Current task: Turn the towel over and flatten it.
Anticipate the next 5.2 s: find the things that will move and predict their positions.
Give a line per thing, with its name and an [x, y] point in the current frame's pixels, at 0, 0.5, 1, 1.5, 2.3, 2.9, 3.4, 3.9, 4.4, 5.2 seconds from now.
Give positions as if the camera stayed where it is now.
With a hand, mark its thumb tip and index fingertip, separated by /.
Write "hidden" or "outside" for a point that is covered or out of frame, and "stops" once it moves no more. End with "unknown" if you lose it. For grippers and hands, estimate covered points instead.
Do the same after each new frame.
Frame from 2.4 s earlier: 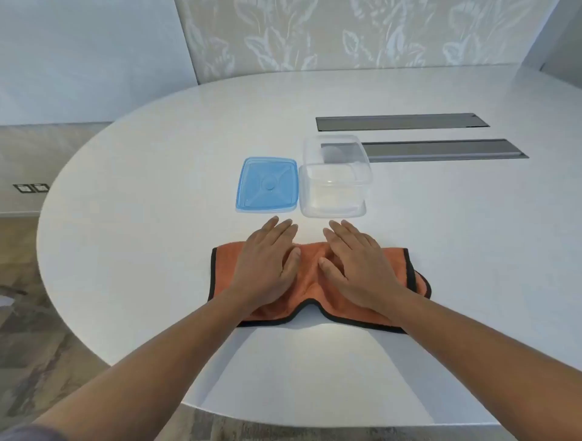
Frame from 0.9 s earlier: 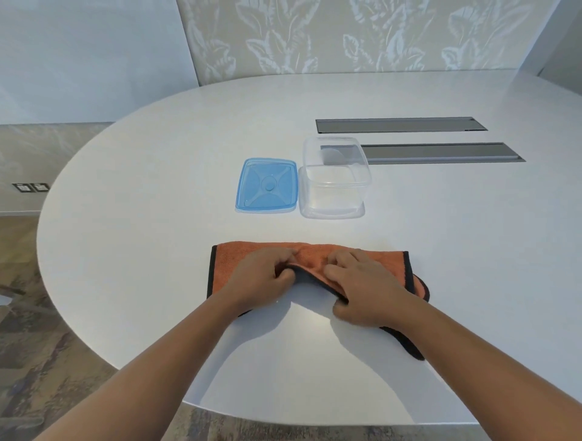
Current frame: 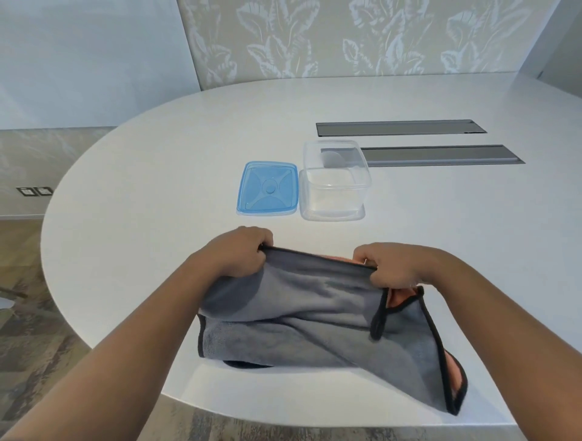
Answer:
orange and gray towel: [323, 314] [322, 300] [318, 295] [316, 279] [312, 277] [314, 277] [315, 272] [314, 294] [315, 296] [319, 300]
left hand: [257, 254]/[266, 254] [284, 259]/[281, 254] [296, 272]/[289, 239] [294, 255]/[288, 225] [310, 327]/[287, 293] [304, 295]/[299, 286] [320, 322]/[314, 320] [305, 374]/[307, 375] [358, 366]/[370, 302] [322, 283]/[313, 256]
right hand: [380, 280]/[364, 276] [363, 253]/[355, 243] [330, 273]/[350, 236] [328, 256]/[348, 222] [311, 281]/[317, 245] [323, 297]/[334, 280] [349, 293]/[337, 287] [342, 284]/[336, 279] [348, 293]/[335, 258] [335, 265]/[339, 247]

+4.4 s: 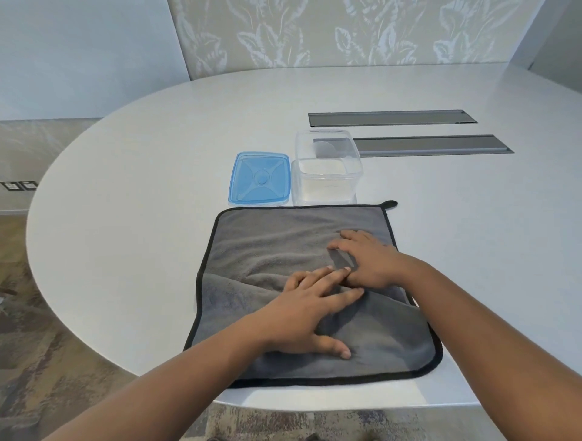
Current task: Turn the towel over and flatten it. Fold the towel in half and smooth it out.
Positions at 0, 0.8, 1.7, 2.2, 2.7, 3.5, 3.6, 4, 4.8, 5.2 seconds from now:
orange and gray towel: [307, 285] [311, 289] [311, 288] [311, 288] [307, 289] [306, 287] [306, 287] [309, 274] [305, 265] [308, 256]
left hand: [349, 351]/[361, 289] [314, 271]/[306, 245] [300, 261]/[282, 227] [295, 261]/[270, 224] [286, 256]/[272, 240] [311, 376]/[302, 361] [314, 372]/[304, 360] [313, 322]/[316, 313] [235, 269]/[223, 270] [230, 242]/[224, 249]
right hand: [339, 281]/[327, 247] [327, 254]/[331, 236] [328, 253]/[340, 222] [329, 256]/[341, 223] [333, 258]/[339, 229] [338, 330]/[336, 327] [339, 336]/[337, 333] [351, 350]/[346, 330] [397, 255]/[394, 259] [382, 233]/[379, 232]

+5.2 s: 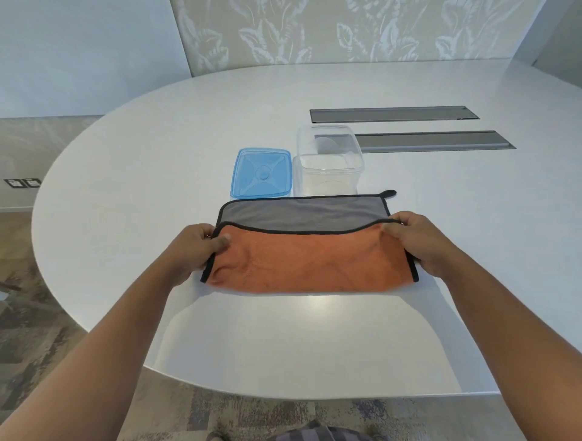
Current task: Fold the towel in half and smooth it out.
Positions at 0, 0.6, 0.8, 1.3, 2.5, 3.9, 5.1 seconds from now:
left hand: [233, 237]/[226, 244] [225, 250]/[235, 246] [211, 222]/[217, 230] [209, 218]/[205, 228] [220, 216]/[215, 224] [218, 212]/[211, 220] [222, 241]/[209, 242]
right hand: [384, 227]/[380, 227] [396, 254]/[376, 228] [392, 225]/[386, 201] [390, 226]/[383, 220] [388, 221]/[377, 214] [389, 219]/[379, 216] [327, 232]/[333, 212]

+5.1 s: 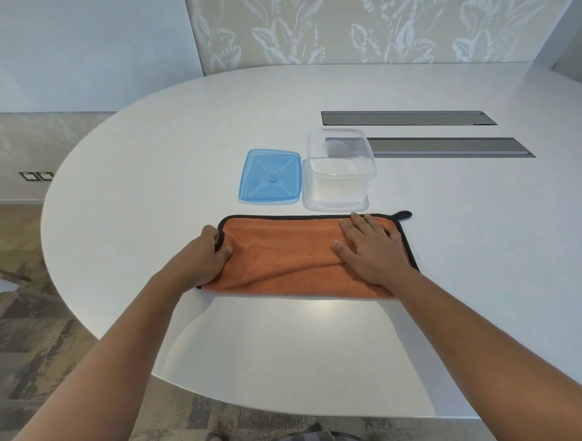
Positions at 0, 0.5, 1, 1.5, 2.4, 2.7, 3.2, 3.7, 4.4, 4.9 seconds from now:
left hand: [229, 245]/[216, 246] [219, 255]/[228, 227] [316, 278]/[312, 282] [308, 266]/[310, 254] [300, 266]/[281, 221] [298, 267]/[278, 221] [310, 284]/[292, 231] [283, 254]/[264, 224] [236, 233]/[218, 239] [219, 209]/[207, 198]
right hand: [336, 240]/[343, 219] [335, 241]/[343, 219] [336, 240]/[342, 218] [335, 242]/[342, 218] [335, 257]/[341, 228] [339, 273]/[352, 231] [335, 290]/[350, 236] [338, 264]/[356, 232] [302, 212]/[314, 199] [298, 215]/[297, 204]

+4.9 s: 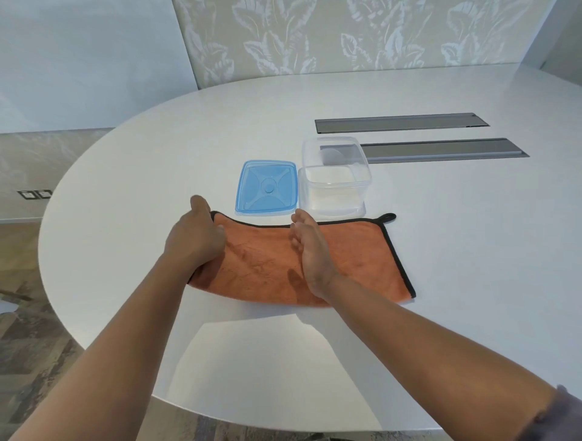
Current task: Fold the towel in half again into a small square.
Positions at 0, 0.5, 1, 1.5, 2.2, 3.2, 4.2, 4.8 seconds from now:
orange and gray towel: [300, 262] [324, 259] [345, 259] [349, 259] [345, 260] [350, 261] [345, 259] [335, 262]
left hand: [216, 223]/[203, 213] [318, 217]/[311, 189] [315, 290]/[327, 255] [309, 293]/[335, 256] [335, 261]/[330, 264] [328, 292]/[350, 263] [308, 290]/[328, 260] [324, 257]/[324, 233]
right hand: [294, 226]/[293, 214] [306, 216]/[297, 215] [372, 241]/[370, 237] [390, 245]/[378, 238] [346, 251]/[353, 229] [379, 248]/[373, 240] [340, 257]/[348, 234] [327, 260]/[333, 235]

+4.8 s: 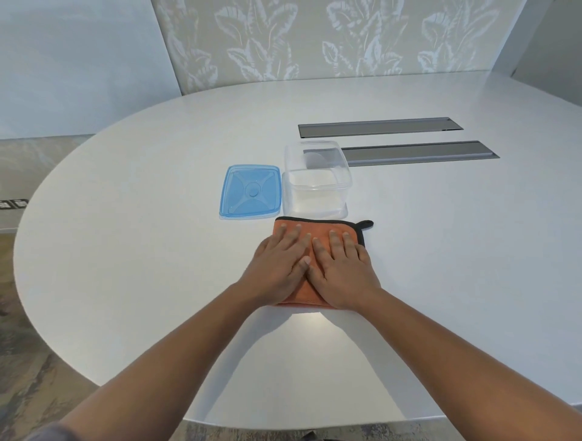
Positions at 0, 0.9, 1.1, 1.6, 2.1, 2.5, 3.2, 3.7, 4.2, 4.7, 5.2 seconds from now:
orange and gray towel: [318, 262] [304, 268] [304, 267] [305, 267] [297, 264] [286, 263] [292, 270] [302, 263] [305, 263] stops
left hand: [306, 257]/[307, 234] [288, 271]/[277, 239] [289, 270]/[272, 239] [286, 262]/[253, 223] [272, 258]/[262, 230] [277, 270]/[261, 221] [282, 256]/[289, 219] [293, 245]/[287, 214] [301, 248]/[297, 219] [312, 260]/[310, 231] [311, 258]/[308, 229]
right hand: [310, 260]/[316, 236] [276, 239]/[293, 209] [278, 233]/[298, 212] [288, 236]/[296, 217] [273, 238]/[290, 220] [276, 236]/[267, 235] [273, 264]/[261, 231] [300, 221]/[287, 232] [297, 238]/[289, 233] [316, 236]/[312, 227] [316, 262]/[317, 235]

